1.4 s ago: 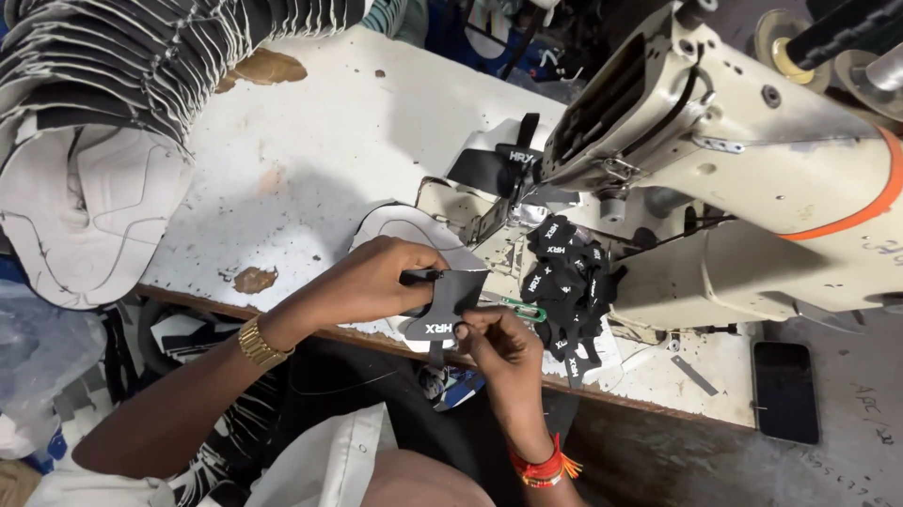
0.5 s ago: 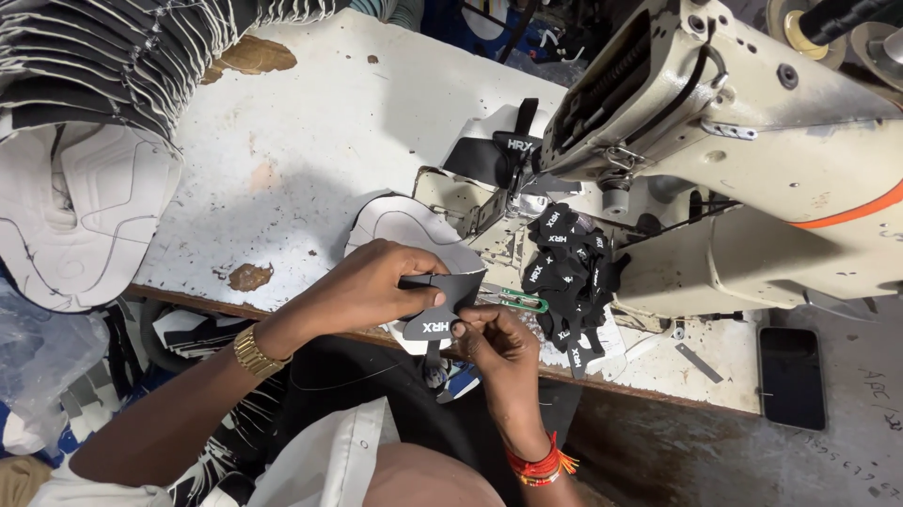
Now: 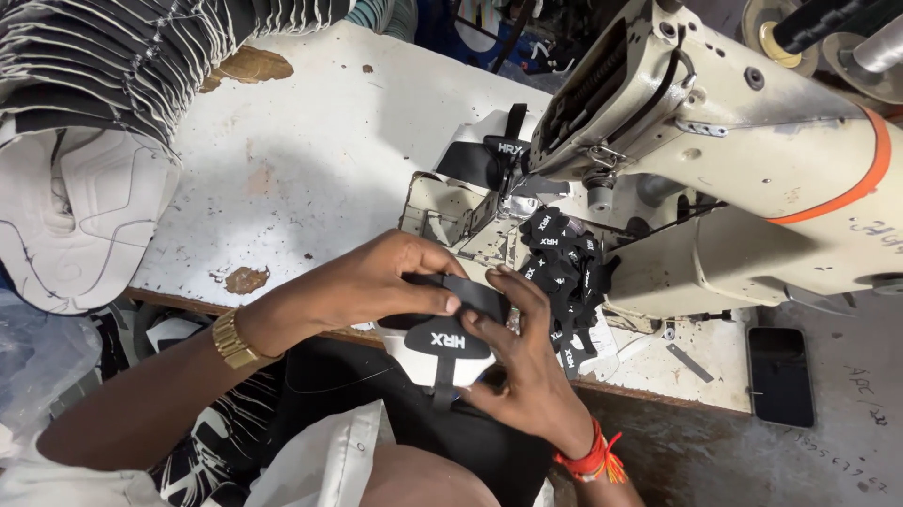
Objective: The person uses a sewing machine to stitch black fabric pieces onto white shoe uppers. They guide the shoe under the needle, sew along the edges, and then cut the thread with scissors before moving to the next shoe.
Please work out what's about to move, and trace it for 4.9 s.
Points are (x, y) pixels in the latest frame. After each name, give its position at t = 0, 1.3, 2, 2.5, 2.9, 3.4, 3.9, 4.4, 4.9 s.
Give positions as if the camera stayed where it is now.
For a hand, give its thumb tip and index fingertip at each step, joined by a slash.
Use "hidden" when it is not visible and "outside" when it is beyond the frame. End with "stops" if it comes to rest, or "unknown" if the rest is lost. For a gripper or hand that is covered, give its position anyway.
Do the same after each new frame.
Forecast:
black and white shoe upper with HRX tab: (449, 335) (511, 228) (507, 225) (505, 220) (507, 211) (504, 204) (505, 201) stops
left hand: (456, 310)/(468, 303) (514, 213)/(493, 194) (515, 207)/(495, 188) (505, 203)/(505, 180) (504, 195)/(500, 176) (511, 184)/(519, 173) (510, 175)/(517, 159) (515, 163)/(520, 147) (504, 166)/(514, 144)
right hand: (458, 381)/(478, 309) (558, 263)/(519, 223) (556, 256)/(518, 214) (560, 250)/(525, 207) (562, 246)/(528, 204) (536, 254)/(522, 197) (515, 253)/(521, 196) (511, 245)/(527, 189) (502, 251)/(520, 196)

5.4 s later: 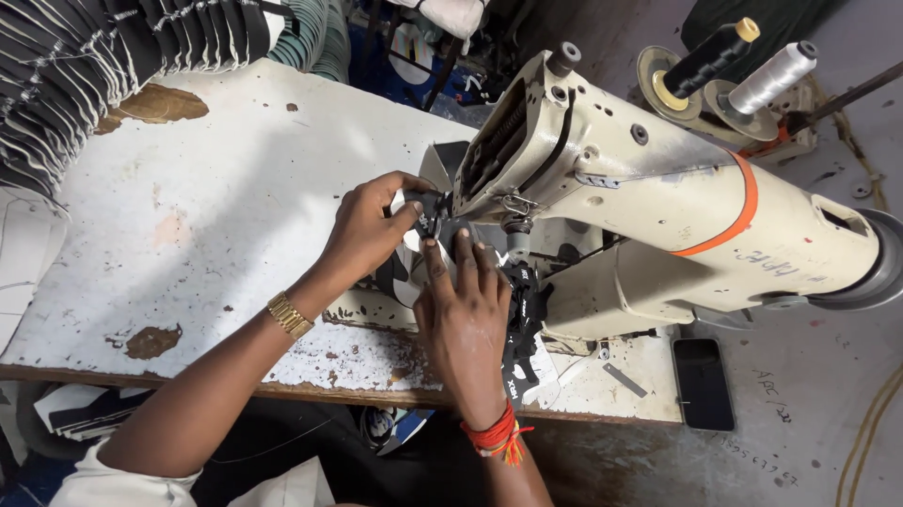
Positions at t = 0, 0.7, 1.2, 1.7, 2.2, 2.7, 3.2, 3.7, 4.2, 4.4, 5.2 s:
black and white shoe upper with HRX tab: (420, 246) (412, 254) (413, 251) (413, 255) (413, 251) (406, 259) (418, 271) (414, 272) (420, 273) (430, 275) (430, 275)
black and white shoe upper with HRX tab: (446, 162) (446, 162) (446, 162) (446, 162) (446, 162) (404, 157) (373, 191) (373, 191) (373, 191) (373, 191) (322, 229)
left hand: (418, 205)/(428, 189) (412, 206)/(414, 188) (406, 205)/(407, 186) (400, 211)/(400, 188) (400, 217)/(399, 193) (409, 183)/(402, 167) (416, 243)/(416, 235) (413, 247)/(408, 244) (404, 275)/(398, 252) (327, 239)/(294, 226) (356, 278)/(337, 257)
right hand: (426, 293)/(434, 236) (434, 284)/(433, 244) (449, 273)/(441, 242) (458, 269)/(445, 242) (465, 265)/(450, 242) (470, 261)/(458, 234) (471, 286)/(452, 248) (459, 291)/(434, 250) (469, 364)/(463, 338) (449, 353)/(454, 328) (435, 358)/(450, 318)

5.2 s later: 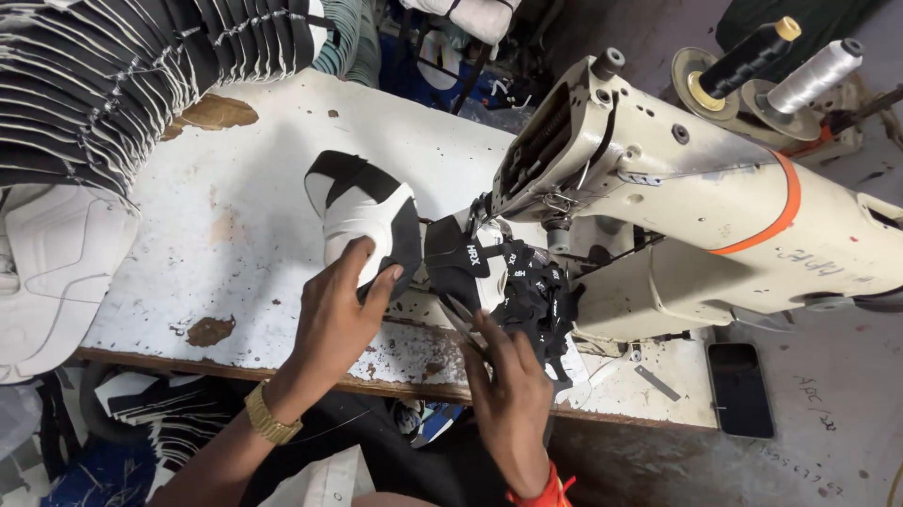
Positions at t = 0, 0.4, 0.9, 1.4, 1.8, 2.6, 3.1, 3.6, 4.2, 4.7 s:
black and white shoe upper with HRX tab: (367, 223) (380, 192) (373, 110) (418, 116) stops
green thread snips: (463, 327) (471, 333) (480, 340) (489, 348) stops
left hand: (394, 272)/(375, 251) (408, 282)/(410, 256) (415, 184)/(385, 148) (468, 260)/(464, 236) (461, 273)/(462, 237) (466, 260)/(465, 236) stops
right hand: (468, 350)/(484, 312) (441, 308)/(454, 274) (441, 356)/(449, 324) (514, 288)/(505, 279) (520, 260)/(509, 249) (493, 260)/(492, 246) (492, 256)/(485, 244) (488, 253)/(489, 248) (481, 254)/(485, 256) (499, 249)/(496, 249)

